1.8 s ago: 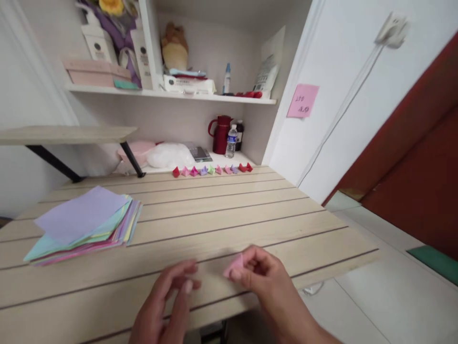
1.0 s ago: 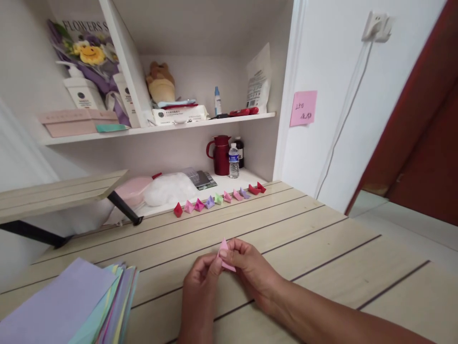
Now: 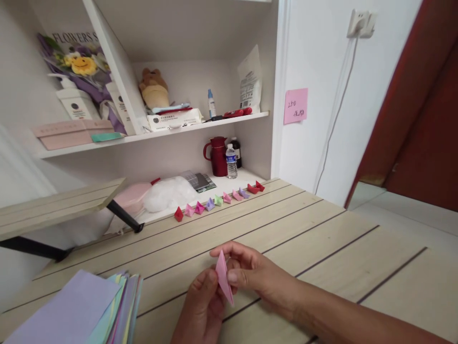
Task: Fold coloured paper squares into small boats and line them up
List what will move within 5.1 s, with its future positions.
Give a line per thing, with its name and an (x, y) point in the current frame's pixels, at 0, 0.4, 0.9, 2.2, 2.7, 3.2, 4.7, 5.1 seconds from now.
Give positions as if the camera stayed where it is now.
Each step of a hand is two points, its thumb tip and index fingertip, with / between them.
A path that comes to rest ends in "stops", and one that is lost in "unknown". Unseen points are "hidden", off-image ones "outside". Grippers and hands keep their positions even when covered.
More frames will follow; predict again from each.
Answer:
pink folded paper boat: (224, 276) (225, 277) (229, 272) (224, 269) (219, 278) (219, 275) (221, 264) (219, 265)
left hand: (217, 270)/(226, 282) (217, 270)/(226, 271) (221, 268)/(225, 281) (229, 273)/(232, 257) (221, 272)/(228, 265) (222, 270)/(231, 267) (222, 268)/(218, 263) (222, 267)/(225, 275)
right hand: (228, 278)/(215, 259) (228, 279)/(215, 264) (223, 278)/(215, 259) (230, 267)/(225, 273) (224, 275)/(216, 276) (226, 273)/(217, 275) (222, 268)/(233, 280) (221, 271)/(229, 285)

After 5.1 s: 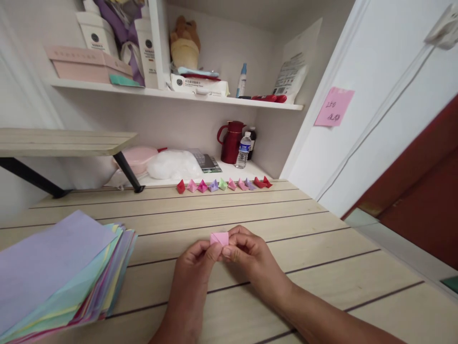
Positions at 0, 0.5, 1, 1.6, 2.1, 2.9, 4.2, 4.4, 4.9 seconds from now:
pink folded paper boat: (220, 240) (217, 238) (219, 238) (221, 238) (230, 250) (225, 245) (225, 253) (225, 255) (225, 259)
left hand: (223, 242)/(223, 250) (222, 241)/(220, 255) (224, 245)/(221, 259) (220, 242)/(215, 255) (228, 252)/(226, 259) (223, 248)/(221, 250) (223, 253)/(225, 253) (223, 254)/(225, 254) (220, 256)/(226, 255)
right hand: (222, 245)/(226, 260) (219, 246)/(224, 262) (225, 242)/(228, 261) (221, 248)/(229, 255) (229, 243)/(230, 245) (230, 243)/(231, 244) (225, 254)/(225, 252) (226, 255)/(226, 256) (228, 254)/(228, 261)

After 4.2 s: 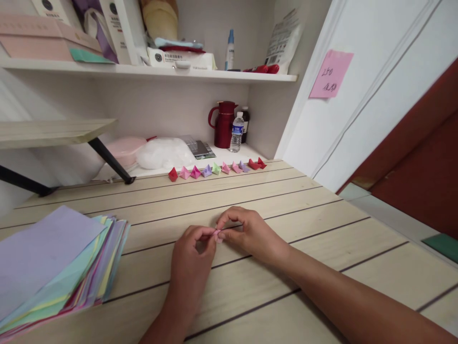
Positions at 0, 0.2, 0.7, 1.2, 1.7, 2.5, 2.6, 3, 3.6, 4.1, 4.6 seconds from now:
pink folded paper boat: (218, 234) (217, 236) (218, 239) (220, 240) (220, 240) (217, 238) (219, 240) (219, 240) (221, 242) stops

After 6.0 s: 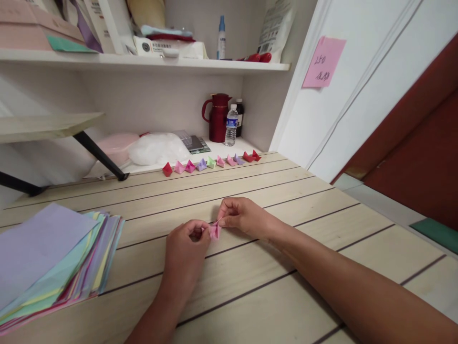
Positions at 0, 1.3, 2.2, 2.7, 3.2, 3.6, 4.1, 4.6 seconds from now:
left hand: (210, 229)/(212, 231) (208, 222)/(207, 223) (210, 227)/(211, 228) (210, 228)/(211, 229) (212, 227)/(213, 230) (210, 223)/(212, 224) (205, 227)/(207, 225) (204, 239)/(207, 221)
right hand: (219, 225)/(222, 222) (212, 228)/(212, 219) (216, 235)/(215, 226) (217, 239)/(218, 241) (216, 235)/(217, 231) (215, 232)/(210, 223) (217, 230)/(211, 221) (220, 232)/(209, 221)

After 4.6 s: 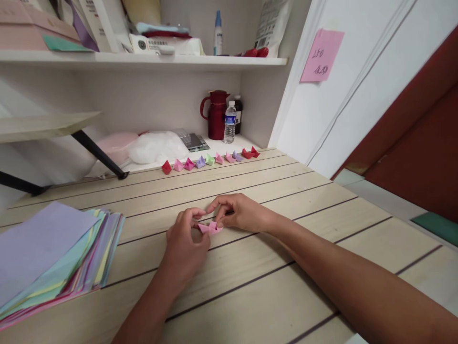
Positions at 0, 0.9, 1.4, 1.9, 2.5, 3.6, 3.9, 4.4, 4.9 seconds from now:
pink folded paper boat: (210, 228) (216, 228) (213, 228) (211, 228) (214, 232) (208, 241) (222, 324) outside outside
left hand: (203, 234)/(205, 217) (212, 231)/(206, 236) (211, 228)/(211, 233) (208, 229)/(210, 233) (206, 227)/(206, 235) (169, 280)/(206, 240) (177, 331)/(213, 304) outside outside
right hand: (218, 227)/(208, 217) (220, 227)/(211, 218) (218, 230)/(210, 219) (217, 225)/(219, 224) (216, 230)/(221, 227) (220, 248)/(207, 232) outside/(219, 294) outside outside

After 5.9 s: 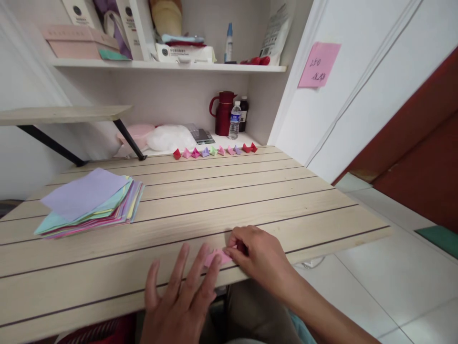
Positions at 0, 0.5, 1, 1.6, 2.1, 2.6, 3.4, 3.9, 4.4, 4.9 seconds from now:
pink folded paper boat: (220, 258) (222, 257) (220, 256) (219, 257) (218, 257) (212, 263) (220, 265) (220, 265) (221, 264) (216, 260)
left hand: (198, 290)/(221, 265) (196, 299)/(221, 264) (196, 297)/(213, 268) (190, 307)/(212, 270) (199, 299)/(212, 270) (198, 282)/(194, 264) (208, 273)/(213, 265) (207, 274)/(216, 270) (211, 274)/(217, 269) (209, 265)/(217, 266)
right hand: (230, 250)/(232, 251) (234, 294)/(219, 265) (232, 284)/(214, 263) (231, 292)/(214, 266) (239, 267)/(233, 237) (232, 262)/(226, 251) (241, 260)/(234, 272) (238, 259)/(231, 267) (231, 268)/(224, 261) (228, 256)/(218, 260)

